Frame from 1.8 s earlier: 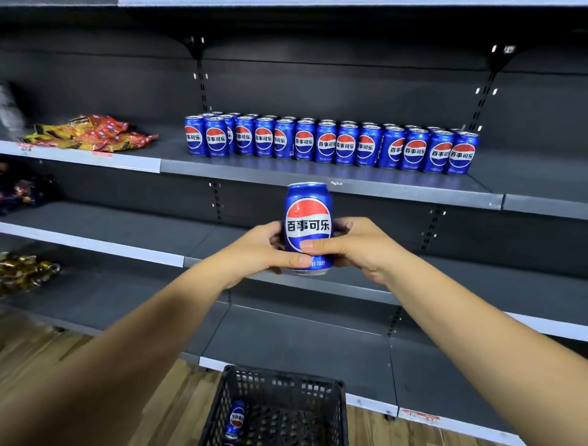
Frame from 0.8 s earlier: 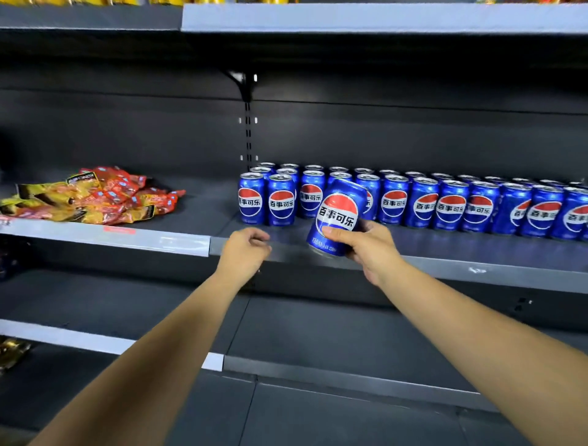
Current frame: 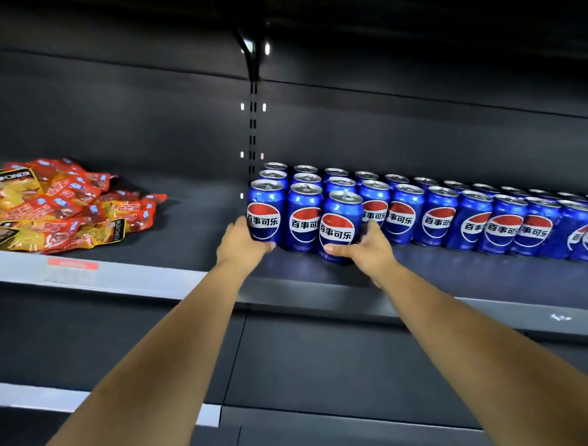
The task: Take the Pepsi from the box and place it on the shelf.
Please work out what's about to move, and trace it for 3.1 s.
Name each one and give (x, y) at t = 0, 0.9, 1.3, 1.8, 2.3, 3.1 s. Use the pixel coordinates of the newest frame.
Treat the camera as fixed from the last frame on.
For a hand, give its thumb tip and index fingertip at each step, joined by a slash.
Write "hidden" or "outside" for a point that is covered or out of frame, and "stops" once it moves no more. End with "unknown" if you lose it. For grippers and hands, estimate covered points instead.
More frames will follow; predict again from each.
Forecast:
left hand: (272, 245)/(252, 222) (266, 242)/(258, 230) (272, 261)/(267, 248) (350, 332)/(328, 285) outside/(403, 433) outside
right hand: (321, 249)/(349, 226) (329, 252)/(353, 244) (338, 268)/(354, 256) (406, 349)/(391, 313) outside outside

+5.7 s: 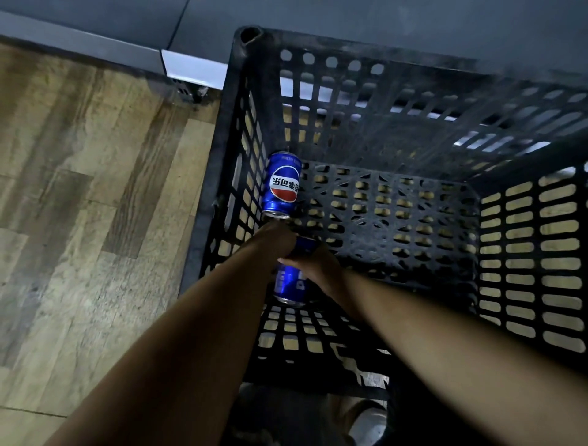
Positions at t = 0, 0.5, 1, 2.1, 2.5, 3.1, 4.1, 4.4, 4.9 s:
blue Pepsi can: (294, 272) (304, 264) (315, 255) hidden hidden hidden hidden hidden hidden

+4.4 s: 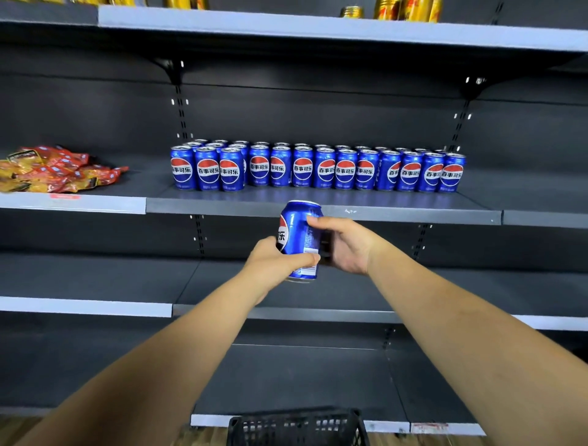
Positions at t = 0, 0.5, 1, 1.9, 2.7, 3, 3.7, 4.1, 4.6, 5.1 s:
blue Pepsi can: (300, 240) (306, 236) (295, 237) (315, 229) (310, 225) (309, 218) (313, 214) (310, 217) (325, 226) (298, 213)
left hand: (317, 259)/(307, 248) (315, 253)/(303, 235) (313, 258)/(308, 243) (339, 258)/(323, 247) (335, 257)/(325, 236) (325, 249)/(305, 221) (329, 250)/(318, 223) (338, 259)/(322, 236) (350, 270)/(338, 241) (266, 243)/(264, 235)
right hand: (303, 225)/(294, 228) (301, 223)/(297, 219) (281, 220)/(296, 217) (293, 215)/(314, 211) (290, 203)/(303, 191) (296, 188)/(310, 184) (297, 180)/(298, 176) (293, 204)/(300, 187) (318, 254)/(314, 232) (290, 230)/(294, 214)

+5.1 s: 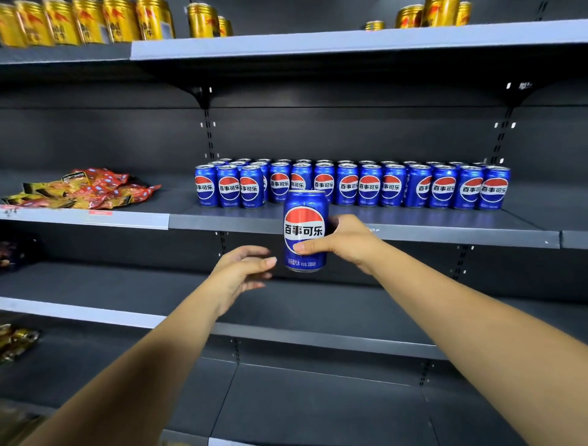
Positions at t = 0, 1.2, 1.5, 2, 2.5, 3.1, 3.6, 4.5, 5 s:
blue Pepsi can: (305, 231) (284, 196) (281, 194) (281, 189) (278, 189) stops
left hand: (273, 261)/(271, 253) (189, 200)/(196, 200) (204, 207)/(198, 198) (214, 202)/(204, 197) (214, 204)/(204, 199) (211, 203)/(206, 195) (247, 234)/(239, 217) (258, 307)/(256, 286) (251, 357)/(248, 344)
right hand: (296, 248)/(303, 232) (264, 201)/(287, 197) (266, 200)/(294, 190) (271, 204)/(298, 184) (280, 200)/(284, 201) (286, 208)/(293, 196) (325, 239)/(335, 208) (321, 313)/(326, 278) (324, 359)/(326, 329)

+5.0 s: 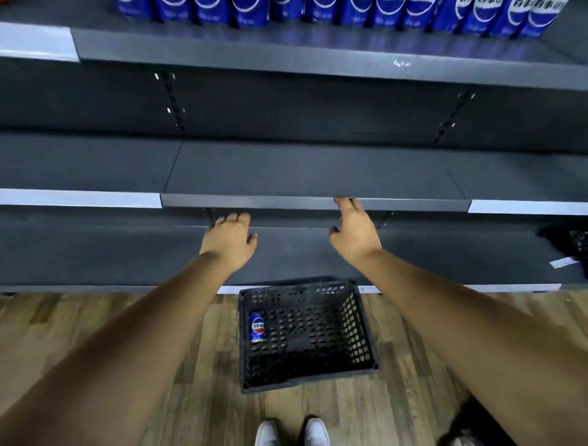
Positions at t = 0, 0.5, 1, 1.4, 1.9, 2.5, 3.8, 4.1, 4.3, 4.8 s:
blue Pepsi can: (257, 326) (257, 326) (257, 326) (257, 326) (262, 327) (262, 324) (264, 324) (264, 325) (265, 324) (268, 300)
left hand: (254, 230)/(245, 217) (261, 282)/(253, 272) (267, 315)/(269, 308) (263, 328)/(259, 319) (265, 334)/(252, 326) (271, 326)/(252, 326) (271, 326)/(255, 326) (263, 332)/(257, 329) (269, 331)/(252, 330) (278, 311)/(256, 305)
right hand: (337, 226)/(335, 195) (329, 273)/(330, 249) (316, 314)/(316, 299) (306, 325)/(304, 316) (297, 325)/(294, 324) (292, 326)/(291, 323) (290, 321)/(290, 317) (288, 320)/(286, 316) (288, 317)/(284, 314) (297, 297)/(289, 295)

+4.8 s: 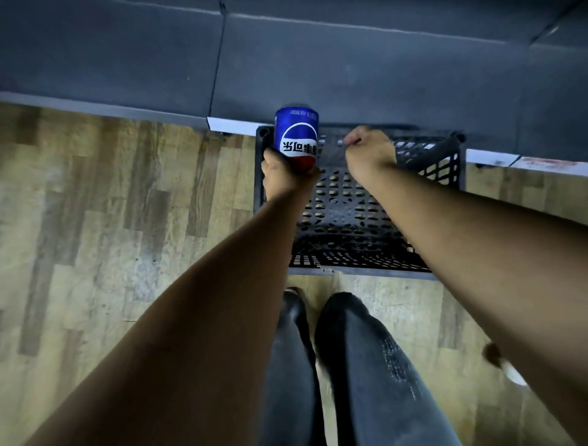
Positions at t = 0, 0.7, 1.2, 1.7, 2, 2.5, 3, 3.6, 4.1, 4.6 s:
right hand: (360, 145)/(343, 140) outside unknown

